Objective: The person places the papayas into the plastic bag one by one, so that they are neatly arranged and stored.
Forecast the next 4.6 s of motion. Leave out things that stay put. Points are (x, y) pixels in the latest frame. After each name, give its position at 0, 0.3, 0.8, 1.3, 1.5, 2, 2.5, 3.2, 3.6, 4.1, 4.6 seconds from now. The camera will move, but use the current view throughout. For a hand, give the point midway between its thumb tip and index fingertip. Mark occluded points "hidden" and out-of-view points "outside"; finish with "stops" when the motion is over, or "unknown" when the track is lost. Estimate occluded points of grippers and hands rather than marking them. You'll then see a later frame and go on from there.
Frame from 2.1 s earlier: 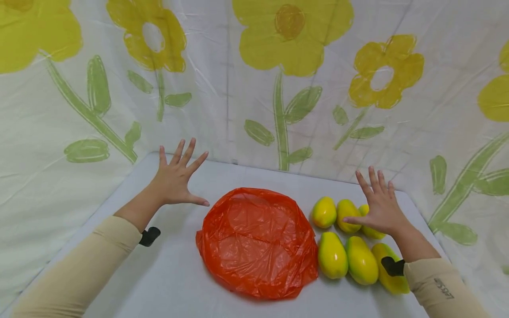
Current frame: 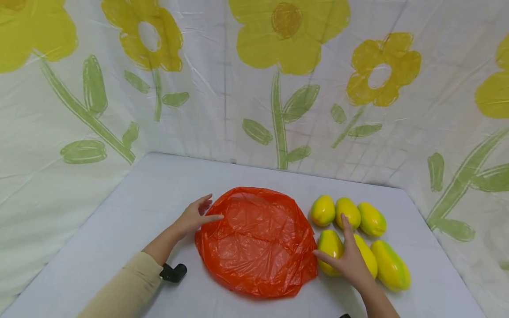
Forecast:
yellow papaya: (329, 252) (329, 252) (322, 251) (322, 250) (322, 251) (323, 248) (316, 229) (281, 208) (257, 203) (241, 205) (228, 211)
right hand: (327, 230) (320, 232) (314, 237) (315, 239) (315, 239) (318, 235) (312, 218) (277, 197) (253, 194) (234, 196) (222, 201)

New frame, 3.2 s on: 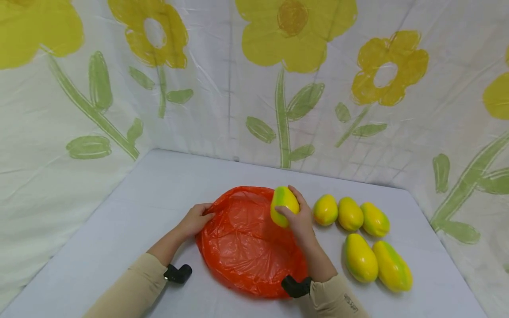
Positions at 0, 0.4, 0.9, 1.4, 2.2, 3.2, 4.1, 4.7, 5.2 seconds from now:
yellow papaya: (284, 207) (260, 202) (244, 203) (231, 209) (228, 213) (230, 213) stops
right hand: (280, 196) (256, 192) (237, 194) (225, 199) (223, 203) (227, 198) (247, 184) (283, 174) (314, 178)

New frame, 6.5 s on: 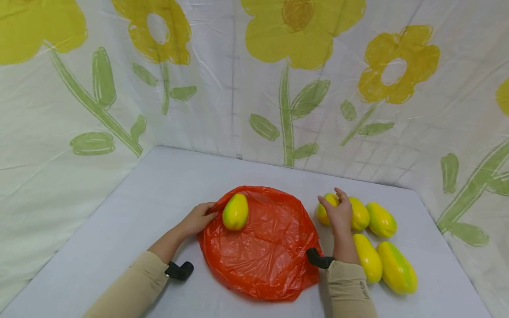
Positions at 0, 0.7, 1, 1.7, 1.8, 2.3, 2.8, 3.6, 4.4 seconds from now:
yellow papaya: (328, 209) (323, 207) (323, 207) (324, 203) (324, 200) (326, 193) (312, 190) (289, 188) (272, 188)
right hand: (325, 193) (318, 198) (319, 198) (321, 193) (322, 191) (322, 183) (309, 180) (284, 177) (267, 177)

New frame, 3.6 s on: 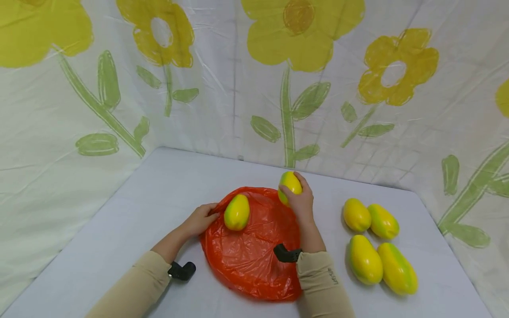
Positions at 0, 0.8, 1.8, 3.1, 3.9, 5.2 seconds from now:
yellow papaya: (289, 188) (273, 189) (261, 200) (259, 209) stops
right hand: (285, 178) (268, 178) (255, 191) (255, 198) (261, 194) (326, 204)

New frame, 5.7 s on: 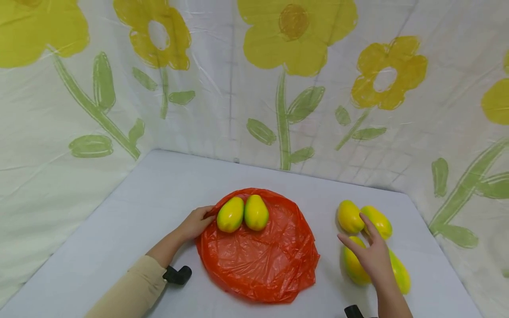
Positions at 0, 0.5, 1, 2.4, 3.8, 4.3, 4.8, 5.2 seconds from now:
yellow papaya: (357, 261) (357, 261) (357, 260) (347, 254) (343, 243) (336, 229) (325, 218) (317, 214)

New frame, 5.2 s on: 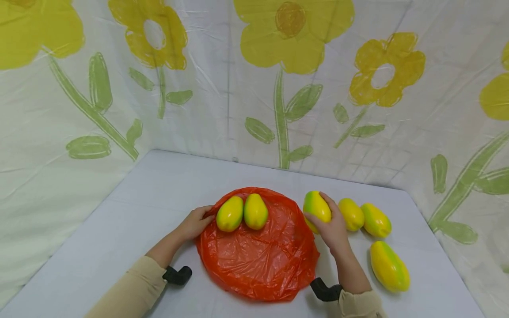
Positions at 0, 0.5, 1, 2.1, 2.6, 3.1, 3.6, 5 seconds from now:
yellow papaya: (317, 212) (302, 203) (289, 203) (282, 206) (280, 210) stops
right hand: (311, 201) (296, 193) (283, 193) (275, 198) (273, 200) (272, 201) (276, 198) (334, 181)

